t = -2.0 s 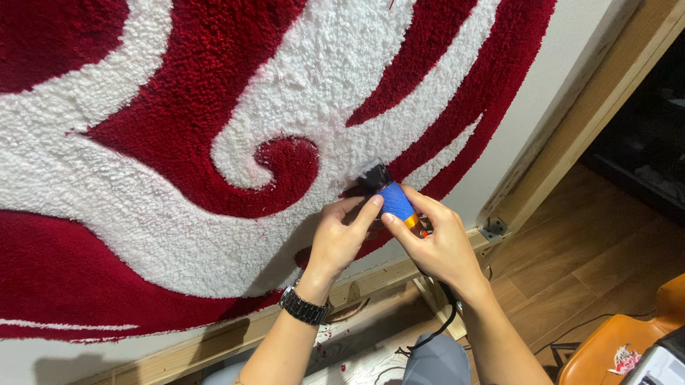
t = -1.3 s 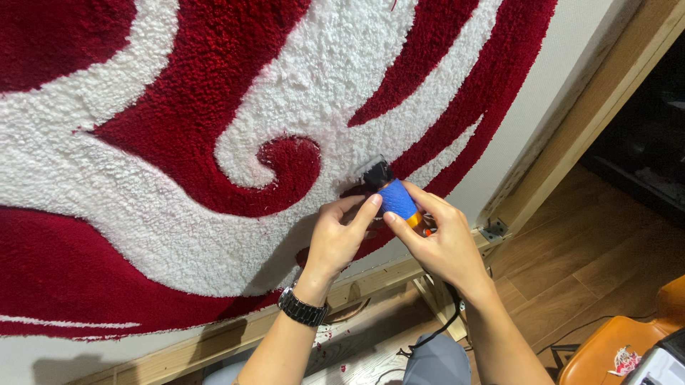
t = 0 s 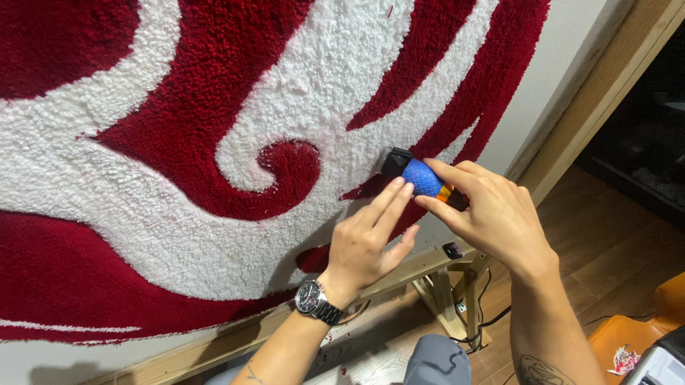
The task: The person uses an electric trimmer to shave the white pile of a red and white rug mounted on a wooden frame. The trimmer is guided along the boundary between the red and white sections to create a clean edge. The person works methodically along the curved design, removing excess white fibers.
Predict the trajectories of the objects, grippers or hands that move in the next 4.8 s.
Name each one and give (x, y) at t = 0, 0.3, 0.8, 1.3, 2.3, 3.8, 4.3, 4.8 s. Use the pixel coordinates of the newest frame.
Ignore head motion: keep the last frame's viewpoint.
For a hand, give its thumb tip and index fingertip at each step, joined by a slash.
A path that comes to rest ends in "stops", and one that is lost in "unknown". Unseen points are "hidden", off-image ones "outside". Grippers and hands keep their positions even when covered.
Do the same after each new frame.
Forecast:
electric trimmer with blue grip: (430, 184) (430, 182) (429, 177) (425, 178) (428, 180) (407, 186) (403, 188) (411, 209)
left hand: (415, 227)/(413, 187) (417, 226)/(418, 186) (415, 224)/(417, 182) (412, 223)/(413, 182) (415, 225)/(416, 184) (397, 229)/(395, 191) (393, 229)/(389, 191) (401, 245)/(397, 209)
right hand: (424, 200)/(424, 161) (422, 198)/(423, 161) (420, 194)/(418, 156) (416, 195)/(416, 156) (419, 197)/(418, 158) (399, 202)/(399, 164) (395, 205)/(396, 165) (399, 224)/(402, 184)

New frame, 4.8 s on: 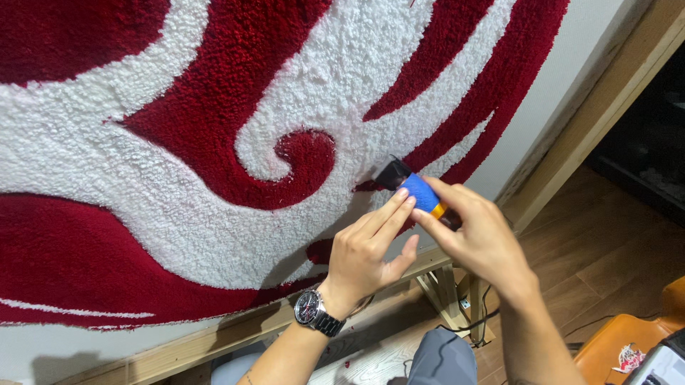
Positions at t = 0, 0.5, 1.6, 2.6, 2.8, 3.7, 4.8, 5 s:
electric trimmer with blue grip: (426, 200) (389, 219) (387, 212) (386, 204) (390, 208) (353, 213) (354, 206) (355, 205)
left hand: (416, 235)/(414, 200) (393, 239)/(385, 215) (390, 230)/(383, 206) (394, 224)/(385, 198) (396, 228)/(386, 202) (344, 242)/(348, 201) (332, 231)/(348, 194) (333, 228)/(350, 194)
right hand: (414, 215)/(417, 176) (385, 228)/(378, 202) (382, 218)/(378, 191) (384, 213)/(380, 186) (385, 217)/(382, 187) (355, 224)/(343, 211) (355, 216)/(343, 204) (355, 216)/(346, 209)

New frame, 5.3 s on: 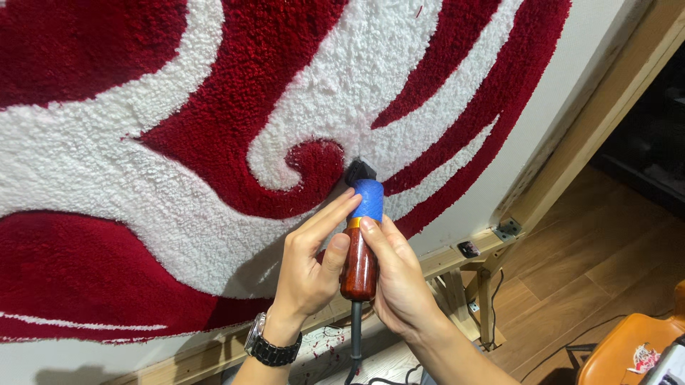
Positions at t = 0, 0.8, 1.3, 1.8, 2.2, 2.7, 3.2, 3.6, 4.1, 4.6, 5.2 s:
electric trimmer with blue grip: (366, 212) (374, 204) (379, 200) (382, 214) (394, 219) (394, 218) (393, 213) (393, 210) (392, 203) (391, 197) (388, 190)
left hand: (346, 237)/(360, 201) (354, 229)/(368, 194) (359, 225)/(374, 190) (361, 234)/(374, 207) (389, 237)/(383, 201) (397, 243)/(382, 201) (398, 242)/(380, 195) (397, 241)/(379, 193) (397, 236)/(377, 186) (396, 233)/(374, 182) (395, 228)/(371, 176)
right hand: (366, 222)/(356, 217) (373, 215)/(361, 206) (378, 212)/(366, 202) (379, 228)/(369, 213) (385, 232)/(383, 200) (388, 227)/(390, 200) (387, 223)/(388, 195) (388, 220)/(389, 192) (388, 213)/(389, 186) (388, 209)/(388, 180) (384, 202)/(385, 172)

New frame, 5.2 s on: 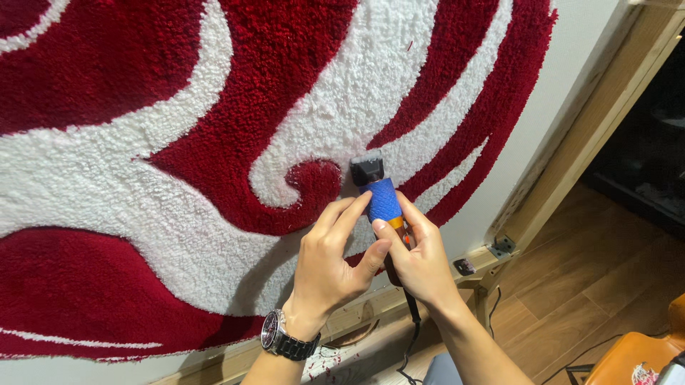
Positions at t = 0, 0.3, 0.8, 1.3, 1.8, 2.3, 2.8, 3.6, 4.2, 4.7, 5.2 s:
electric trimmer with blue grip: (385, 207) (385, 205) (400, 215) (400, 208) (400, 202) (413, 215) (445, 211) (443, 234) (431, 234) (430, 226) (431, 224)
left hand: (391, 243)/(369, 194) (391, 242)/(368, 191) (402, 247)/(385, 203) (408, 244)/(386, 194) (408, 242)/(385, 191) (410, 255)/(394, 210) (426, 262)/(412, 220) (453, 285)/(434, 227) (446, 275)/(420, 219) (449, 271)/(422, 213) (451, 269)/(423, 210)
right hand: (381, 218)/(382, 190) (378, 218)/(381, 187) (393, 227)/(393, 197) (396, 218)/(395, 194) (394, 214)/(398, 184) (403, 236)/(414, 192) (438, 232)/(444, 191) (439, 246)/(434, 226) (425, 245)/(418, 224) (422, 237)/(417, 216) (425, 233)/(420, 211)

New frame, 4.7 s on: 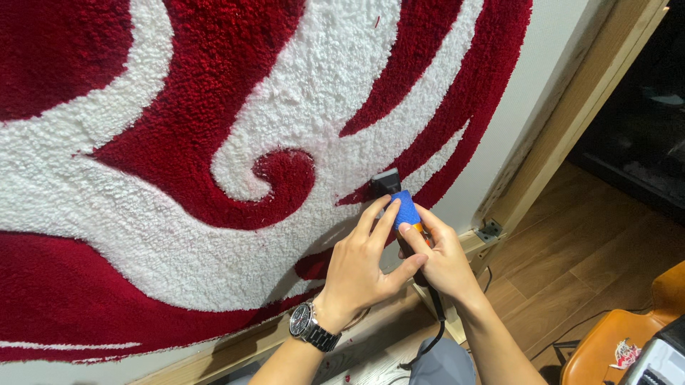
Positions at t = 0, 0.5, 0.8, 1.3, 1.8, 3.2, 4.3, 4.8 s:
electric trimmer with blue grip: (408, 214) (409, 212) (410, 216) (397, 237) (397, 241) (386, 239) (377, 241) (378, 241)
left hand: (426, 260)/(399, 201) (427, 258)/(399, 197) (430, 262)/(402, 202) (414, 268)/(392, 221) (410, 272)/(393, 227) (397, 267)/(380, 222) (385, 272)/(368, 228) (390, 274)/(369, 228)
right hand: (402, 225)/(397, 203) (404, 221)/(399, 199) (403, 225)/(398, 204) (392, 246)/(387, 227) (391, 250)/(388, 229) (381, 247)/(380, 225) (372, 250)/(370, 229) (373, 251)/(372, 228)

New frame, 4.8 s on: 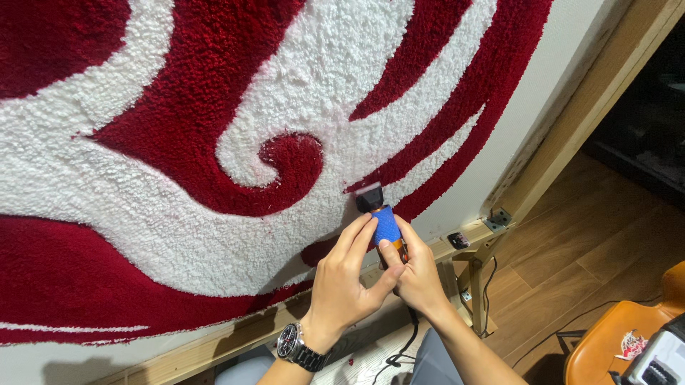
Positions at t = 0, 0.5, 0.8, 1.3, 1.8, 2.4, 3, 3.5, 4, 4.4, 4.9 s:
electric trimmer with blue grip: (387, 230) (380, 233) (380, 231) (380, 227) (378, 236) (377, 228) (390, 230) (393, 223) (400, 221) (401, 229) (402, 222)
left hand: (400, 264)/(378, 217) (391, 268)/(369, 222) (391, 265)/(369, 220) (390, 262)/(369, 217) (387, 270)/(365, 225) (386, 266)/(363, 218) (400, 263)/(380, 220) (403, 258)/(382, 212) (409, 256)/(389, 209) (410, 260)/(393, 217) (411, 255)/(393, 211)
right hand: (382, 240)/(381, 216) (375, 244)/(374, 221) (375, 242)/(374, 218) (374, 238)/(372, 216) (372, 245)/(370, 224) (373, 238)/(371, 213) (386, 238)/(383, 218) (387, 231)/(384, 210) (393, 230)/(390, 206) (398, 236)/(394, 214) (397, 229)/(393, 210)

